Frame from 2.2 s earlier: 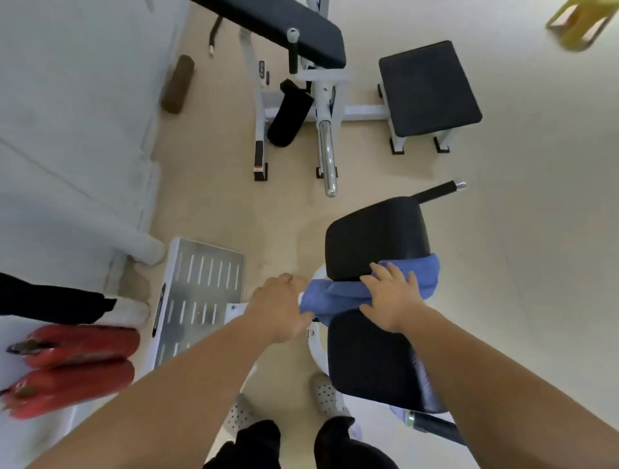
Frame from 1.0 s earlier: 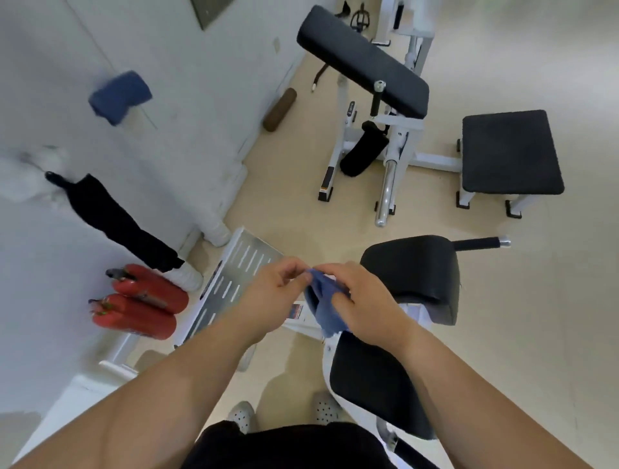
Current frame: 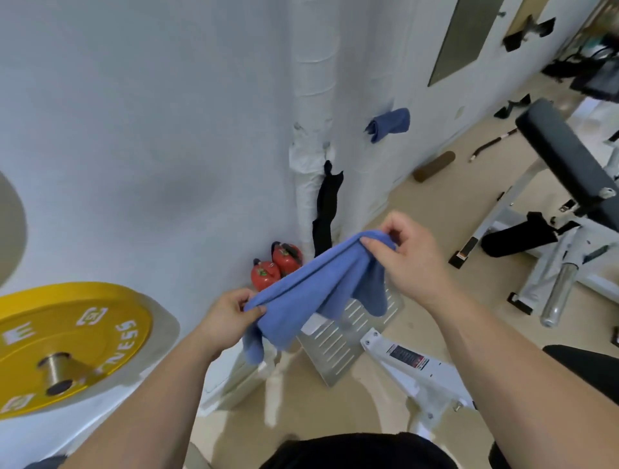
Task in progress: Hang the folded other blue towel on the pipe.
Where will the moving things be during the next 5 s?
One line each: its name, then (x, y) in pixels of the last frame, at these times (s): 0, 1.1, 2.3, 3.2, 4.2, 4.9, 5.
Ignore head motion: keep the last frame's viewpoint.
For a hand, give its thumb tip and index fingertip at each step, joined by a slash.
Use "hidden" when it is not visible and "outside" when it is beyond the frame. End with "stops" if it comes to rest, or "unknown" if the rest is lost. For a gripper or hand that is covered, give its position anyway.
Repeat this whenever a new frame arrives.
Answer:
blue towel: (317, 287) (336, 259) (336, 267) (347, 242) (357, 258) (349, 247) (337, 240)
left hand: (265, 307)/(256, 315) (324, 219)/(326, 228) (335, 234)/(325, 217) (313, 220)/(309, 214) (333, 209)/(330, 206) (318, 203)/(322, 202) (298, 197)/(302, 194)
right hand: (367, 239)/(385, 247) (338, 219)/(345, 223) (338, 224)/(334, 227) (363, 204)/(358, 200) (336, 218)/(339, 223) (333, 227)/(347, 224) (338, 236)/(355, 231)

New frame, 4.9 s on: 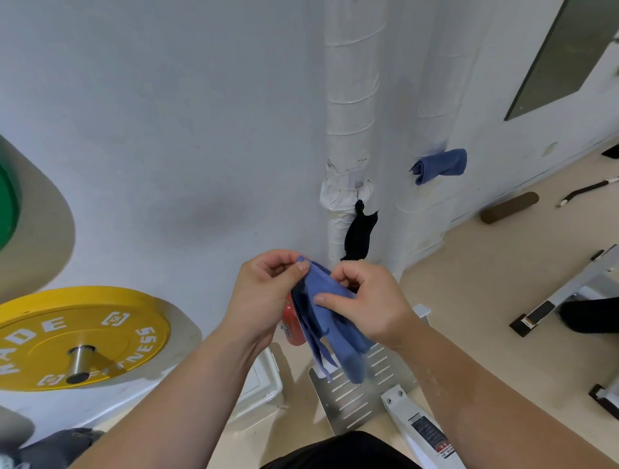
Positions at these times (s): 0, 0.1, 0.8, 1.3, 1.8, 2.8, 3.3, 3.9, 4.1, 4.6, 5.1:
blue towel: (329, 322) (319, 310) (291, 292) (322, 296) (326, 325) (324, 336) (314, 287) (339, 310) (344, 304) (318, 275) (302, 280)
left hand: (303, 265)/(306, 265) (284, 254)/(288, 253) (213, 238)/(218, 241) (236, 255)/(240, 243) (302, 269)/(308, 263) (318, 281)/(322, 263) (265, 251)/(283, 238) (334, 267)/(339, 237) (338, 262)/(332, 261) (305, 207)/(306, 197) (231, 227)/(248, 212)
right hand: (315, 295)/(332, 294) (323, 305)/(343, 302) (371, 280)/(391, 287) (406, 258)/(406, 256) (343, 283)/(324, 273) (327, 281)/(336, 282) (348, 268)/(360, 270) (339, 249)/(350, 226) (350, 243)/(354, 217) (345, 298)/(340, 283) (367, 300)/(361, 296)

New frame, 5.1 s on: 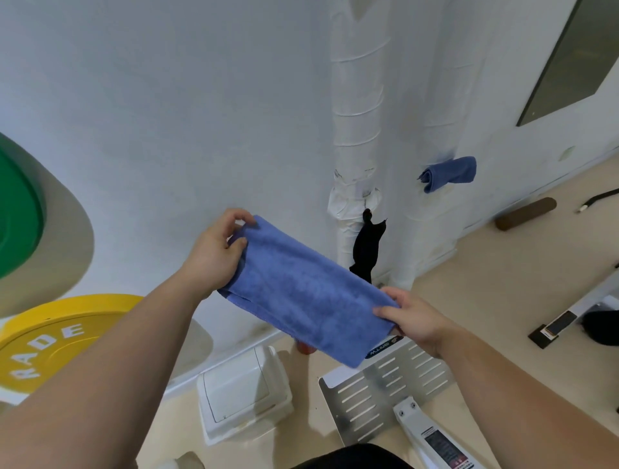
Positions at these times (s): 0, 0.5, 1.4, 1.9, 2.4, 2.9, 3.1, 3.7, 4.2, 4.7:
blue towel: (308, 290) (326, 301) (320, 307) (346, 271) (384, 244) (342, 200) (349, 194) (371, 102) outside outside
left hand: (238, 238)/(255, 223) (272, 283)/(285, 259) (303, 293)/(317, 240) (310, 274)/(292, 232) (374, 266)/(354, 220) (333, 214)/(323, 173) (334, 206)/(331, 174) (349, 105)/(357, 86) outside outside
right hand: (373, 310)/(367, 306) (376, 304)/(368, 283) (331, 288)/(347, 220) (371, 248)/(363, 244) (404, 261)/(389, 210) (366, 214)/(356, 193) (370, 203)/(366, 189) (401, 90)/(390, 88) outside outside

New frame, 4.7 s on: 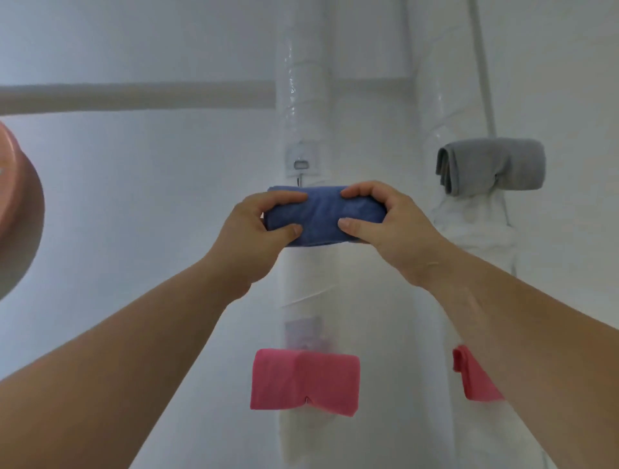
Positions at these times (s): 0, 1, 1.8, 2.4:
blue towel: (321, 215) (293, 164) (300, 168) (300, 167)
left hand: (296, 228)/(306, 198) (273, 178)/(274, 149) (283, 181)/(287, 147) (287, 182)/(286, 145)
right hand: (341, 224)/(343, 200) (307, 176)/(310, 150) (311, 177)/(313, 138) (308, 179)/(315, 138)

